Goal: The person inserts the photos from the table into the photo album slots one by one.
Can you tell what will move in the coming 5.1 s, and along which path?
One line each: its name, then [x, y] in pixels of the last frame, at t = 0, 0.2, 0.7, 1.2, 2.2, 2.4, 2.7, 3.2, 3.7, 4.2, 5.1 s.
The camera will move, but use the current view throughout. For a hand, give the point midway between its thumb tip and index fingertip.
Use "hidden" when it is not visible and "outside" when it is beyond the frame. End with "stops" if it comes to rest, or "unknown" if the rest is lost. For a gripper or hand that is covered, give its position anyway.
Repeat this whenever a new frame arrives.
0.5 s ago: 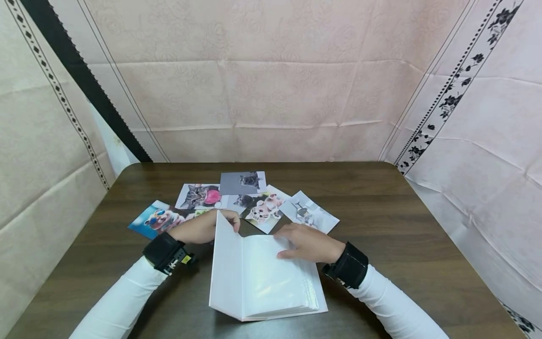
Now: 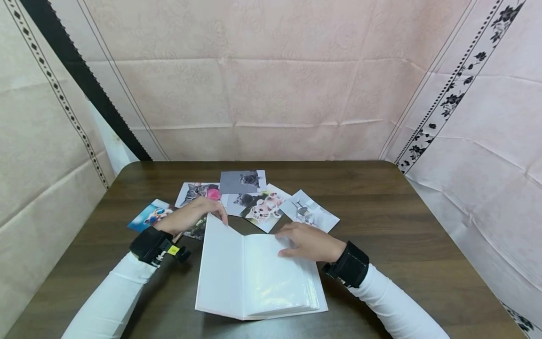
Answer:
left hand: [222, 214] [222, 217] [210, 223] [207, 231] [213, 239] [214, 241] [216, 239] [221, 234] stops
right hand: [275, 247] [275, 247] [275, 246] [275, 247] [275, 246] [276, 244] [288, 227] [309, 211] [315, 214] stops

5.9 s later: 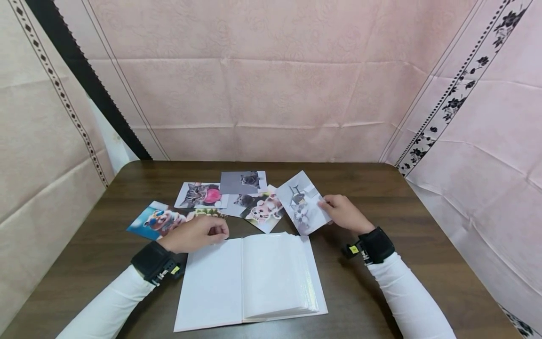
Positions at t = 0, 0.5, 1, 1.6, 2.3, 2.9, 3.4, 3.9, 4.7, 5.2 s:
pale photo of a figure with a Gemini symbol: [302, 202] [292, 203] [278, 207] [270, 201] [264, 195] [251, 194] stops
left hand: [225, 239] [231, 227] [239, 221] [251, 214] [247, 207] [235, 206] stops
right hand: [316, 207] [306, 208] [292, 213] [284, 206] [278, 206] [274, 236] [274, 235] [273, 234] [271, 234] [268, 234]

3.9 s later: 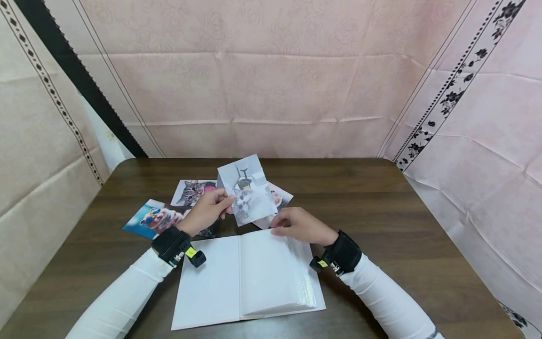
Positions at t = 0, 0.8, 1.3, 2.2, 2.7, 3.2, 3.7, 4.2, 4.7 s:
left hand: [232, 202] [232, 203] [233, 203] [234, 205] [235, 206] [238, 208] [238, 211] stops

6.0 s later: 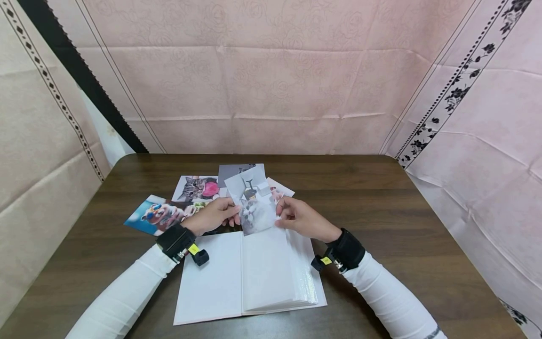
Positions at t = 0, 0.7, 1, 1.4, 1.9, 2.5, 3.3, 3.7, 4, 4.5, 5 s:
pale photo of a figure with a Gemini symbol: [253, 201] [253, 202] [254, 204] [254, 205] [255, 207] [256, 208] [258, 212] [258, 213] [258, 215] [259, 217] [260, 220]
left hand: [237, 213] [238, 214] [238, 216] [239, 203] [238, 192] [239, 195] [241, 198] [241, 199] [242, 200] stops

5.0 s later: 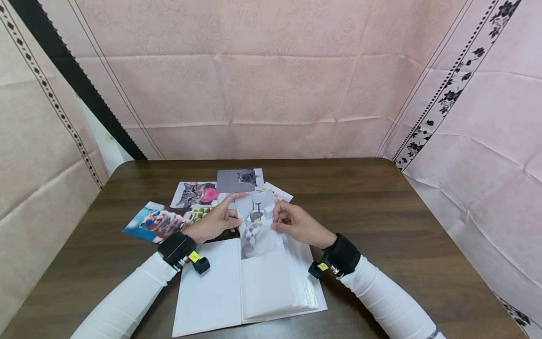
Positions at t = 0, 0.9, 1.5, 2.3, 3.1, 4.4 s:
pale photo of a figure with a Gemini symbol: [258, 224] [259, 227] [258, 228] [259, 229] [259, 232] [260, 239]
right hand: [272, 225] [270, 211] stops

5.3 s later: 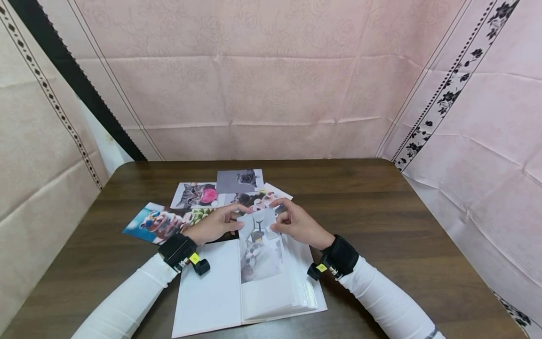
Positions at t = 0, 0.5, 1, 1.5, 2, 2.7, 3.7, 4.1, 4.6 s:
pale photo of a figure with a Gemini symbol: [260, 245] [260, 244] [260, 245] [260, 245] [261, 248] [260, 251] [261, 254] stops

